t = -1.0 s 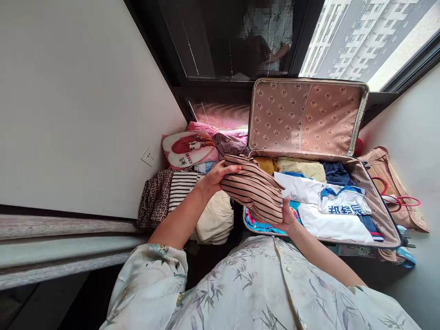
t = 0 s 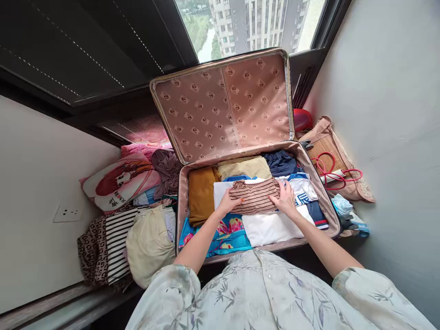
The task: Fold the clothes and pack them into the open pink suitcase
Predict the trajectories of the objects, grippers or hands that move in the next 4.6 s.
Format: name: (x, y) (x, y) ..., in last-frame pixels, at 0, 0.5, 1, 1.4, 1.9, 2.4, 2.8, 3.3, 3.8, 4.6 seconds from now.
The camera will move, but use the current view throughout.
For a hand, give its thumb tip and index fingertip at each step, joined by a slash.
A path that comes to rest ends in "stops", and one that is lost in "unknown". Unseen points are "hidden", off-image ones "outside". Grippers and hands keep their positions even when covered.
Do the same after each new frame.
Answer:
brown striped garment: (255, 196) (257, 196) (255, 203) (255, 203) (236, 208) (225, 205) (229, 189) (238, 209) stops
left hand: (245, 200)/(236, 188) (235, 204)/(236, 204) (240, 231)/(237, 213) (240, 232)/(246, 222) (181, 182)/(192, 169) (181, 164)/(185, 168) (198, 212)/(210, 208) (215, 239)/(217, 241) (211, 233)/(212, 233) (219, 184)/(218, 179)
right hand: (270, 195)/(276, 183) (278, 210)/(273, 202) (276, 235)/(271, 233) (276, 230)/(266, 217) (296, 195)/(285, 184) (263, 175)/(271, 172) (270, 213)/(258, 208) (268, 232)/(263, 233) (267, 223)/(262, 222) unknown

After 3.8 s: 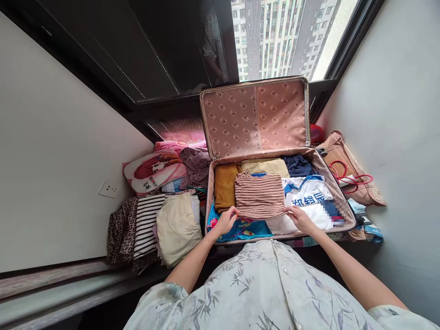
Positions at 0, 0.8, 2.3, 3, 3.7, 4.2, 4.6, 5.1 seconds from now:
brown striped garment: (260, 195) (260, 199) (259, 183) (260, 182) (266, 174) (299, 164) (295, 165) (296, 169)
left hand: (237, 215)/(238, 216) (243, 176)/(243, 173) (238, 182)/(235, 180) (240, 183)/(236, 182) (252, 173)/(246, 173) (283, 173)/(279, 162) (289, 184)/(289, 172) (293, 186)/(290, 175)

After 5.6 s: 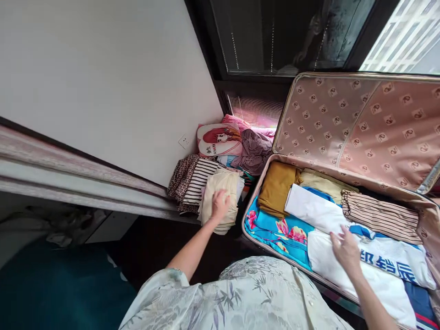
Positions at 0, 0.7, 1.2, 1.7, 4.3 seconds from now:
pale yellow garment: (220, 194) (222, 199) (217, 200) (237, 203) (276, 227)
lilac pink garment: hidden hidden hidden (194, 194) (212, 197)
left hand: (230, 197)/(231, 192) (218, 185)/(214, 182) (215, 192)/(218, 189) (222, 187)/(227, 181) (224, 205)/(221, 196)
right hand: (330, 232)/(335, 223) (238, 231)/(235, 226) (236, 227)/(241, 215) (241, 234)/(245, 227) (228, 205)/(229, 201)

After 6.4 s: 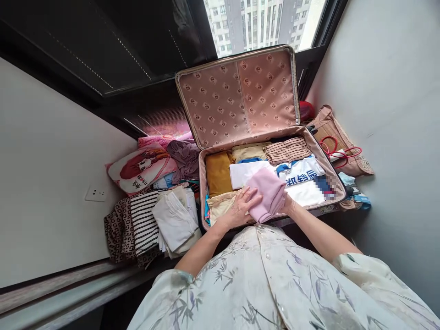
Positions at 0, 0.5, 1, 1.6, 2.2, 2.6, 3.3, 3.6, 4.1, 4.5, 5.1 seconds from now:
lilac pink garment: (266, 193) (268, 189) (262, 193) (292, 192) (296, 189) (302, 189) stops
white folded garment: (173, 218) (173, 218) (173, 218) (173, 218) (173, 218) (173, 218) (173, 218) (172, 216) (167, 217) (147, 229) (232, 208)
left hand: (254, 215)/(262, 197) (252, 186)/(254, 184) (237, 190)/(238, 190) (269, 210)/(264, 203) (275, 204)/(273, 188) (283, 209)/(283, 193) (187, 215)/(178, 215) (189, 216)/(180, 208) (174, 222)/(172, 214) (138, 241)/(143, 226) (212, 221)/(232, 202)
right hand: (273, 188)/(263, 192) (279, 174)/(266, 186) (281, 196)/(279, 189) (314, 187)/(310, 184) (314, 187)/(316, 170) (302, 197)/(304, 180) (267, 195)/(266, 183) (254, 200)/(253, 192) (253, 204)/(254, 197) (244, 208)/(247, 198) (251, 202)/(248, 193)

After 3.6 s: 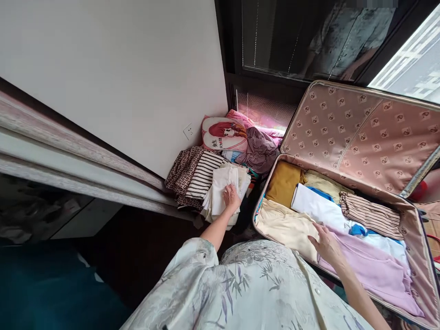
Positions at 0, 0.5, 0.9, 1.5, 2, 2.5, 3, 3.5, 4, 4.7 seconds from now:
white folded garment: (225, 187) (223, 185) (216, 186) (307, 229) (333, 233) (368, 228) (376, 232) stops
ivory folded garment: (241, 182) (241, 182) (241, 182) (241, 182) (241, 182) (241, 182) (241, 182) (241, 182) (229, 193) (228, 194)
left hand: (238, 197)/(234, 185) (228, 193)/(227, 185) (211, 191)/(217, 182) (291, 228)/(313, 225) (346, 230)/(352, 226) (330, 219)/(337, 215) (301, 232)/(306, 230) (251, 210)/(256, 207) (219, 214)/(215, 204) (213, 209)/(211, 201)
right hand: (311, 234)/(311, 224) (305, 236)/(306, 228) (302, 234)/(302, 225) (348, 245)/(334, 230) (375, 255)/(362, 243) (391, 248)/(403, 242) (335, 221)/(341, 210) (340, 220)/(344, 213) (297, 203)/(300, 194) (243, 175)/(245, 169)

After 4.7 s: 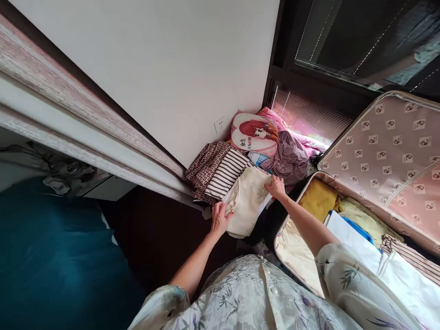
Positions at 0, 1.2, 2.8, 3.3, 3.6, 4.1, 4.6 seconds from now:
ivory folded garment: (246, 200) (241, 204) (362, 223) (355, 216) (355, 216) (361, 218) (361, 218)
lavender-white folded garment: hidden (257, 198) (257, 198) (257, 198) (257, 198) (257, 198) (247, 196)
left hand: (230, 213)/(229, 205) (233, 212)/(228, 197) (341, 199)/(341, 193) (332, 213)/(334, 201) (332, 219)/(333, 207) (258, 205)/(260, 203) (252, 219)/(255, 210)
right hand: (267, 185)/(270, 178) (249, 210)/(252, 205) (411, 256)/(410, 257) (360, 237)/(368, 228) (352, 232)/(355, 226) (358, 229)/(356, 225) (275, 214)/(271, 210)

